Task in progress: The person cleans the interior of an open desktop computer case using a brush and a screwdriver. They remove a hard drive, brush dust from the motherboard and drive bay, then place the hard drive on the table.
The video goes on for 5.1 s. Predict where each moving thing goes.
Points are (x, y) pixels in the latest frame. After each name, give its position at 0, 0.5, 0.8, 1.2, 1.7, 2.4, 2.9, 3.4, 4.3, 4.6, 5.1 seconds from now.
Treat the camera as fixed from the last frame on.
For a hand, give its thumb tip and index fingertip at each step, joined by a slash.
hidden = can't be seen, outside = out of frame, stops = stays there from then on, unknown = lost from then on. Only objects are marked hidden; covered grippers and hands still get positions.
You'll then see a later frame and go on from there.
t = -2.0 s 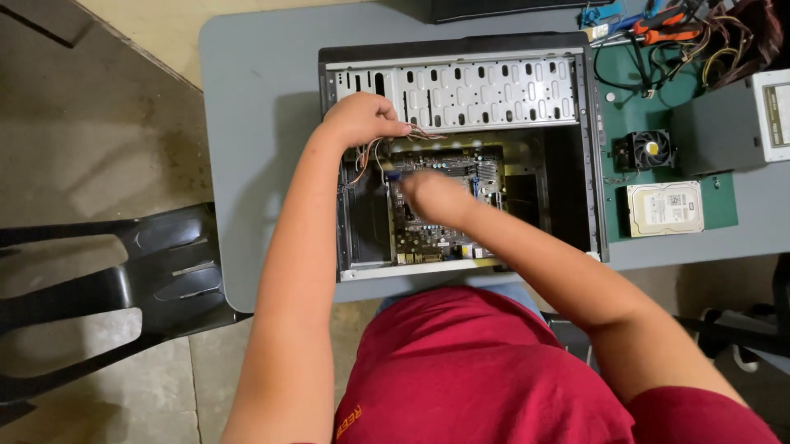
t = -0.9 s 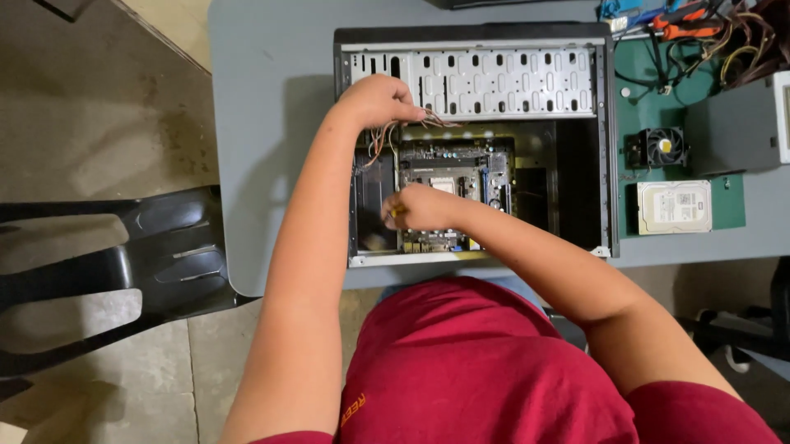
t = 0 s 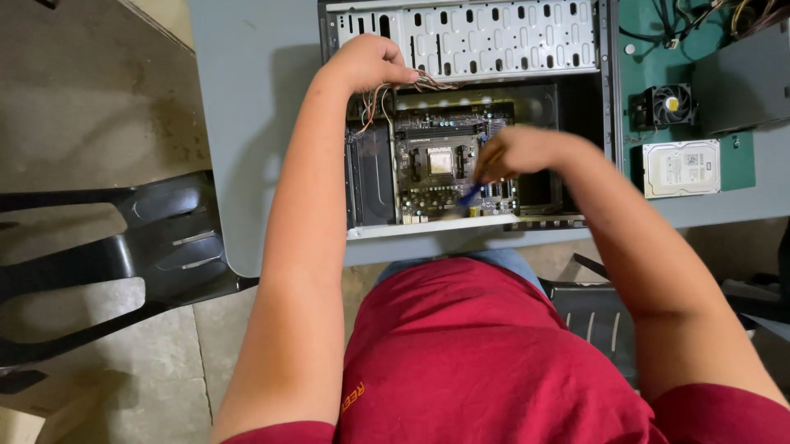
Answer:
blue and yellow paintbrush: (470, 194) (459, 188) (502, 170) (548, 181) (519, 181) (518, 161) (491, 170) (491, 174) (419, 170) (433, 165) (405, 132)
right hand: (487, 175)/(473, 182) (477, 182)/(463, 180) (496, 176)/(487, 178) (540, 170)/(531, 171) (534, 168)/(520, 168) (523, 161)/(511, 162) (506, 163)/(502, 166) (498, 166)/(502, 170) (449, 185)/(438, 176) (449, 174)/(442, 167) (422, 151)/(413, 143)

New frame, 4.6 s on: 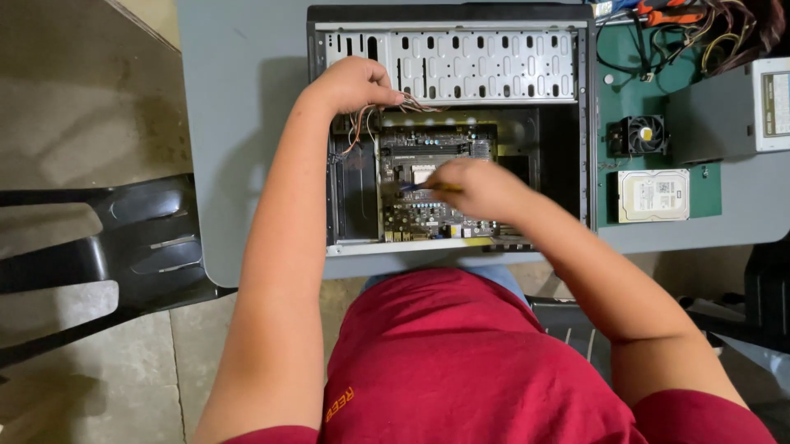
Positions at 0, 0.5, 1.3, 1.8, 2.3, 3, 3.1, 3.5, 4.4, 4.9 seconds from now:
blue and yellow paintbrush: (416, 187) (390, 153) (417, 135) (419, 135) (513, 163) (520, 186) (536, 193) (537, 178) (532, 167) (534, 198)
right hand: (431, 197)/(424, 190) (406, 172)/(398, 164) (429, 138)/(423, 135) (430, 132)/(426, 125) (527, 168)/(521, 160) (532, 187)/(529, 187) (554, 194)/(546, 188) (553, 192)/(540, 180) (548, 185)/(551, 187) (552, 197)/(545, 199)

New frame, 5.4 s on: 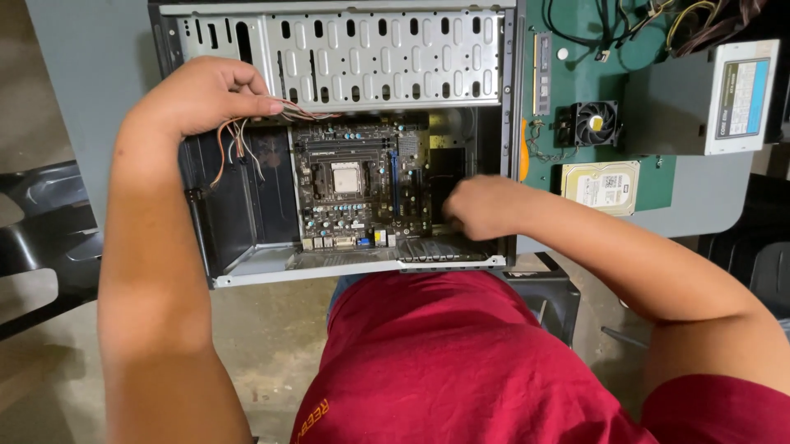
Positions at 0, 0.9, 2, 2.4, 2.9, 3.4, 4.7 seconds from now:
blue and yellow paintbrush: (449, 220) (456, 150) (442, 200) (474, 153) (453, 135) (440, 127) (406, 117)
left hand: (280, 107)/(257, 114) (273, 111)/(253, 119) (276, 108)/(237, 118) (268, 111)/(251, 116) stops
right hand: (470, 218)/(472, 219) (454, 175)/(457, 176) (455, 218)/(455, 221) (459, 176)/(470, 184) (437, 155)/(445, 137) (442, 133)/(437, 136) (411, 133)/(431, 127)

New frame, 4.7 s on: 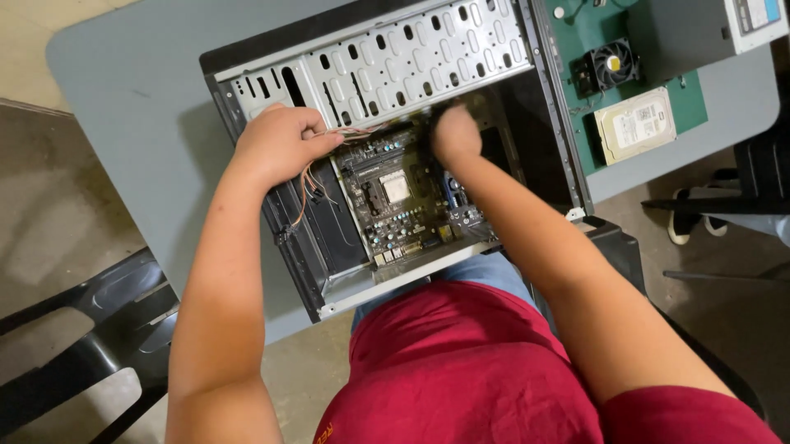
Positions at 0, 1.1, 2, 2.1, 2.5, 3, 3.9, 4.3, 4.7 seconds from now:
blue and yellow paintbrush: (436, 116) (397, 127) (393, 130) (379, 134) (484, 102) (512, 95) (510, 84) (509, 79) (496, 98)
right hand: (445, 129)/(461, 118) (399, 147)/(407, 148) (405, 141)/(404, 151) (387, 150)/(389, 154) (488, 136)/(493, 128) (503, 128)/(513, 111) (501, 107)/(512, 90) (509, 114)/(521, 103) (498, 138)/(508, 121)

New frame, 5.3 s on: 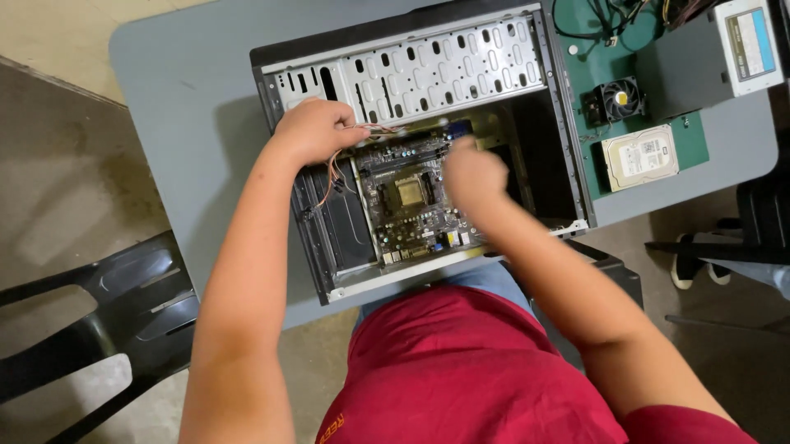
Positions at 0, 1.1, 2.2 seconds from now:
blue and yellow paintbrush: (458, 131) outside outside
right hand: (465, 168)/(472, 153) outside/(599, 9) outside/(608, 4)

